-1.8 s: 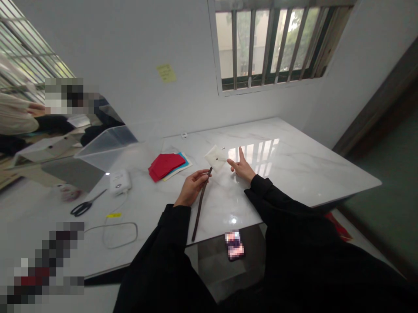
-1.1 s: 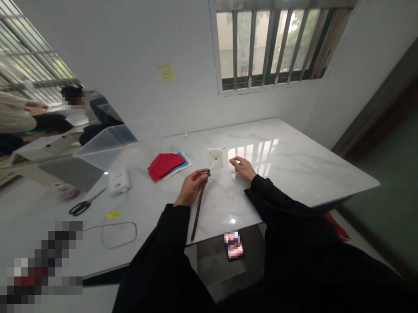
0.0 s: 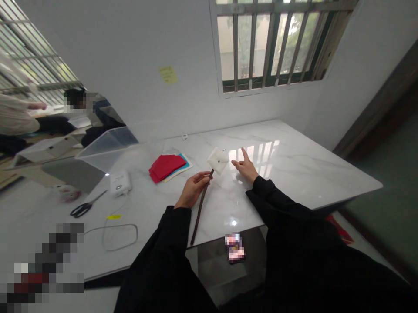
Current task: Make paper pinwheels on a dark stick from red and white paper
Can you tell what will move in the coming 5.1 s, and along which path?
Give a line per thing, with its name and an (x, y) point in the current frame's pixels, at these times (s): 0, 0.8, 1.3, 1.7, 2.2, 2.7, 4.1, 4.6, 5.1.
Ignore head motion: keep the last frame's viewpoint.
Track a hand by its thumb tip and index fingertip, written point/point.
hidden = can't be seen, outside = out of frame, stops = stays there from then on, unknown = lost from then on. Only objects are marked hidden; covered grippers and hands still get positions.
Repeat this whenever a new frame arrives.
dark brown stick: (200, 208) (200, 207) (198, 210) (198, 207) (199, 208) (198, 207) (199, 207) (209, 198) (219, 203)
white paper pinwheel: (219, 161) (217, 161) (220, 163) (217, 161) (218, 162) (214, 161) (214, 160) (195, 153) (205, 161)
small metal pin: (219, 161) (217, 162) (220, 163) (217, 161) (218, 162) (214, 161) (215, 160) (195, 153) (206, 160)
left hand: (211, 178)/(211, 174) (210, 177)/(210, 174) (211, 180)/(212, 175) (209, 178)/(209, 173) (210, 178)/(210, 174) (208, 177)/(207, 173) (208, 177)/(207, 173) (200, 172)/(198, 165) (205, 173)/(204, 167)
right hand: (231, 160)/(240, 151) (231, 160)/(235, 156) (230, 160)/(230, 168) (223, 171)/(233, 187) (233, 160)/(237, 155) (229, 192)/(229, 199) (228, 182)/(224, 175) (218, 181)/(217, 184) (206, 189)/(208, 199)

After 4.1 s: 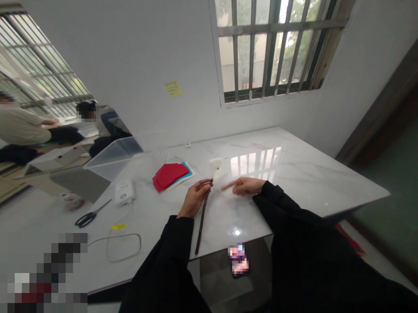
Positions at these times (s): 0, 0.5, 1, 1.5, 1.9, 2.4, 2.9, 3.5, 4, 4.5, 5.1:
dark brown stick: (202, 217) (212, 207) (223, 213) (219, 215) (210, 225) (204, 230) (193, 226) (184, 218) (178, 212) stops
white paper pinwheel: (217, 169) (198, 162) (209, 169) (206, 173) (205, 175) (206, 176) (217, 172) (217, 170) (212, 179) stops
small metal pin: (218, 169) (199, 162) (209, 168) (206, 173) (205, 175) (207, 176) (217, 172) (217, 170) hidden hidden hidden
left hand: (211, 186)/(211, 181) (204, 181)/(201, 174) (209, 181)/(207, 176) (208, 177)/(205, 171) (205, 174)/(205, 170) (208, 176)/(207, 172) (204, 180)/(203, 178) (202, 176)/(198, 171) (213, 179)/(211, 176) stops
right hand: (231, 190)/(227, 183) (222, 189)/(220, 192) (209, 197)/(212, 207) (209, 208)/(213, 213) (213, 176)/(213, 178) (212, 181)/(212, 180) (221, 174)/(226, 176) (221, 172)/(228, 175) (217, 179)/(220, 181) (215, 180)/(214, 177) (214, 180)/(215, 177)

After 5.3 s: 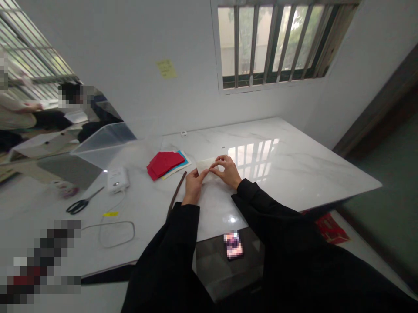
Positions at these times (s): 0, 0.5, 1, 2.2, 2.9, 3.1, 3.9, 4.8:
small metal pin: hidden hidden hidden (221, 172) (228, 158) hidden hidden hidden
left hand: (209, 169)/(208, 166) (208, 168)/(207, 166) (210, 169)/(208, 167) (201, 168)/(199, 167) (197, 166)/(200, 169) (200, 166)/(203, 168) (201, 166)/(201, 170) (207, 172)/(201, 166)
right hand: (210, 170)/(211, 168) (210, 169)/(210, 167) (209, 172)/(209, 169) (224, 172)/(221, 172) (231, 159)/(228, 159) (212, 175)/(217, 160) (225, 169)/(224, 165) (229, 170)/(219, 169)

